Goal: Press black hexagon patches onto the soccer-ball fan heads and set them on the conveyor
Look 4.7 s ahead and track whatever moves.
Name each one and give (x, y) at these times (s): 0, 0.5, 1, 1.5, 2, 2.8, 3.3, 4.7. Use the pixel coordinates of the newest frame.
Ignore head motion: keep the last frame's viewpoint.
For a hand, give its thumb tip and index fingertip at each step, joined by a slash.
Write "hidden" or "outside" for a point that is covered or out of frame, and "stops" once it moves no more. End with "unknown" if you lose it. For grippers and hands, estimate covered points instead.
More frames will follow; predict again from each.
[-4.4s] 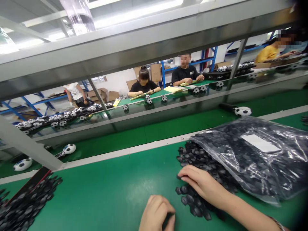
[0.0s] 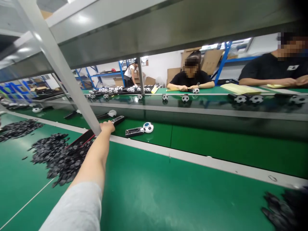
soccer-ball fan with black handle: (116, 120) (126, 122) (223, 217) (227, 224) (235, 230) (213, 218) (215, 221) (220, 230)
black hexagon patch: hidden hidden outside outside outside (212, 230) (211, 230) outside
left hand: (116, 122)/(114, 119) (130, 122)/(123, 108) outside/(221, 191) outside/(227, 203) outside/(232, 210) (201, 216)/(228, 213) outside/(229, 213) outside/(233, 221)

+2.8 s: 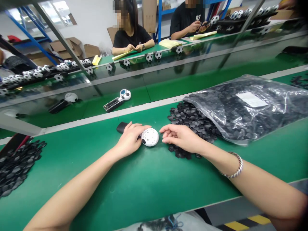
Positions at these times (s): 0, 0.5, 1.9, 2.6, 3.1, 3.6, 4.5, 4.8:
soccer-ball fan with black handle: (144, 135) (145, 136) (146, 138) (148, 138) (148, 139) (148, 139) (151, 137) (152, 138)
black hexagon patch: (162, 135) (161, 136) (153, 145) (143, 148) (143, 148) hidden hidden hidden
black hexagon patch: hidden hidden hidden hidden (157, 143) (154, 146) (140, 149) (140, 148)
left hand: (138, 139)/(151, 128) (141, 144)/(151, 128) (157, 151)/(153, 130) (149, 152)/(157, 134) (151, 153)/(157, 135) (156, 150)/(158, 137) (144, 153)/(151, 136) (148, 153)/(151, 135)
right hand: (163, 138)/(161, 136) (164, 136)/(156, 134) (163, 129)/(163, 128) (167, 130)/(165, 131) (160, 144)/(154, 143) (156, 145)/(156, 146) (168, 145)/(165, 147) (169, 140)/(162, 141)

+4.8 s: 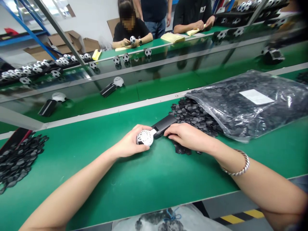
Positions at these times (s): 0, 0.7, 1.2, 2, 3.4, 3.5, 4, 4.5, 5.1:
soccer-ball fan with black handle: (153, 133) (154, 131) (153, 133) (151, 133) (152, 132) (152, 132) (130, 108) (135, 83) (146, 82)
soccer-ball fan with black handle: (52, 103) (52, 103) (52, 103) (52, 103) (52, 103) (52, 103) (52, 103) (97, 88) (125, 117)
black hexagon patch: hidden (163, 138) (158, 136) (153, 140) (155, 138) (155, 137) hidden hidden hidden
left hand: (148, 148)/(152, 131) (149, 145)/(153, 128) (149, 145)/(155, 130) (149, 145)/(155, 130) (152, 142)/(155, 131) (153, 142)/(155, 131) (119, 99)/(128, 105) (105, 98)/(96, 92) (124, 131)/(123, 117)
right hand: (170, 136)/(163, 137) (166, 137)/(162, 140) (162, 137)/(159, 136) (158, 140)/(153, 141) (154, 139)/(159, 139) (153, 138)/(160, 138) (146, 113)/(140, 104) (134, 91)/(141, 86) (173, 139)/(165, 138)

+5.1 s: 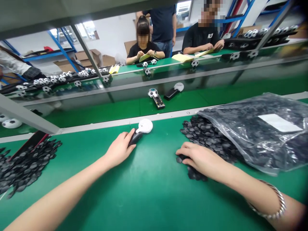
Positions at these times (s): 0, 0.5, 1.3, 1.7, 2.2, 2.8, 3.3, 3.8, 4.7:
soccer-ball fan with black handle: (140, 132) (152, 150) (164, 151) (165, 152) (167, 151) (161, 150) (161, 152) stops
black hexagon patch: hidden hidden (176, 145) (170, 158) (168, 155) (157, 155) (158, 157) (157, 156) hidden
black hexagon patch: hidden hidden hidden hidden hidden hidden (175, 151) (169, 157) (162, 164)
left hand: (134, 144)/(134, 129) (143, 164)/(146, 144) (162, 158)/(164, 137) (167, 161)/(165, 139) (168, 159)/(168, 142) (150, 151)/(165, 140) (152, 154)/(166, 142) (171, 162)/(166, 142) (165, 169)/(168, 146)
right hand: (185, 160)/(177, 156) (184, 156)/(183, 158) (179, 147)/(175, 146) (172, 159)/(171, 159) (170, 156)/(170, 144) (179, 163)/(178, 165) (177, 153)/(175, 155) (171, 158)/(172, 154) (185, 155)/(184, 153)

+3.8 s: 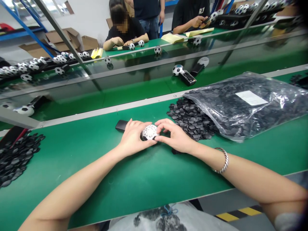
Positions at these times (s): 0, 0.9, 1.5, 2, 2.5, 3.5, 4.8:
black hexagon patch: (155, 137) (149, 144) (145, 141) (145, 141) hidden hidden hidden
black hexagon patch: hidden (169, 132) (161, 134) (155, 140) (154, 140) (142, 143) hidden
black hexagon patch: hidden hidden hidden hidden hidden (167, 127) (153, 140)
left hand: (156, 142)/(153, 125) (152, 148)/(154, 128) (152, 148)/(156, 128) (157, 144)/(157, 131) (154, 143)/(158, 132) (146, 148)/(151, 131) (154, 145)/(154, 131)
right hand: (156, 138)/(157, 134) (170, 135)/(170, 134) (163, 135)/(161, 135) (155, 141)/(158, 139) (154, 138)/(160, 135) (167, 127)/(167, 128) (153, 141)/(155, 140)

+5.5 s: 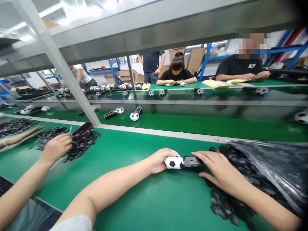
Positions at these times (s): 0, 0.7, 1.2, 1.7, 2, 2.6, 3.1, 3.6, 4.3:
soccer-ball fan with black handle: (181, 163) (189, 116) (201, 119) stops
soccer-ball fan with black handle: (115, 113) (115, 113) (124, 111) (139, 115) (166, 151) (181, 160) (193, 169) (196, 168) (186, 166)
black hexagon patch: hidden hidden hidden hidden hidden hidden (198, 176) (192, 176) (181, 174)
left hand: (179, 156)/(178, 155) (173, 154)/(173, 154) (125, 114)/(117, 110) (137, 123)/(133, 123) (154, 160)/(152, 151) (166, 167)/(167, 161) (180, 176)/(184, 157) (191, 180)/(188, 160) (176, 169)/(186, 157)
right hand: (199, 171)/(193, 157) (186, 121)/(192, 121) (217, 178)/(214, 166) unknown

